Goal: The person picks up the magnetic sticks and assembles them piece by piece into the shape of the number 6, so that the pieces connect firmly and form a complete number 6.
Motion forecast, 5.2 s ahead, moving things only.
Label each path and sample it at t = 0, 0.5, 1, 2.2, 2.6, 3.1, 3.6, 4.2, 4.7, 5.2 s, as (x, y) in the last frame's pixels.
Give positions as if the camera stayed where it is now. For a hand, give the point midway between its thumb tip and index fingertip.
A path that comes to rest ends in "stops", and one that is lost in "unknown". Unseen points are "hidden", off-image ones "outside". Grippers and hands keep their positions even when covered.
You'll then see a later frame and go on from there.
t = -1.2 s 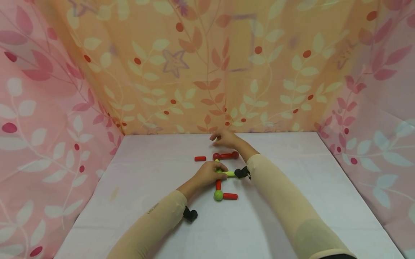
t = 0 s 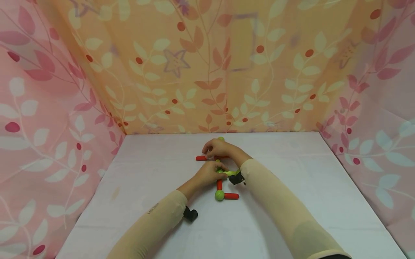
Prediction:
red magnetic stick: (201, 158) (201, 159) (205, 150) (242, 157) (248, 167) (251, 180) (248, 182) (246, 182) (242, 182) (242, 183)
right hand: (204, 156) (204, 158) (208, 150) (246, 159) (253, 170) (255, 183) (252, 187) (248, 188) (243, 188) (244, 188)

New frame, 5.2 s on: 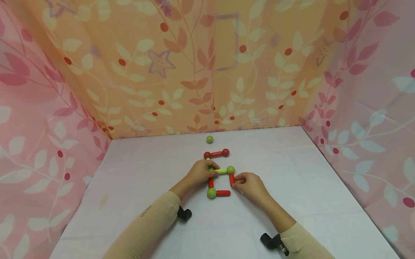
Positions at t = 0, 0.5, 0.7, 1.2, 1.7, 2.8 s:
left hand: (218, 173) (219, 176) (220, 185) (221, 195) stops
right hand: (234, 184) (234, 184) (234, 184) (233, 183) (234, 184) (213, 131)

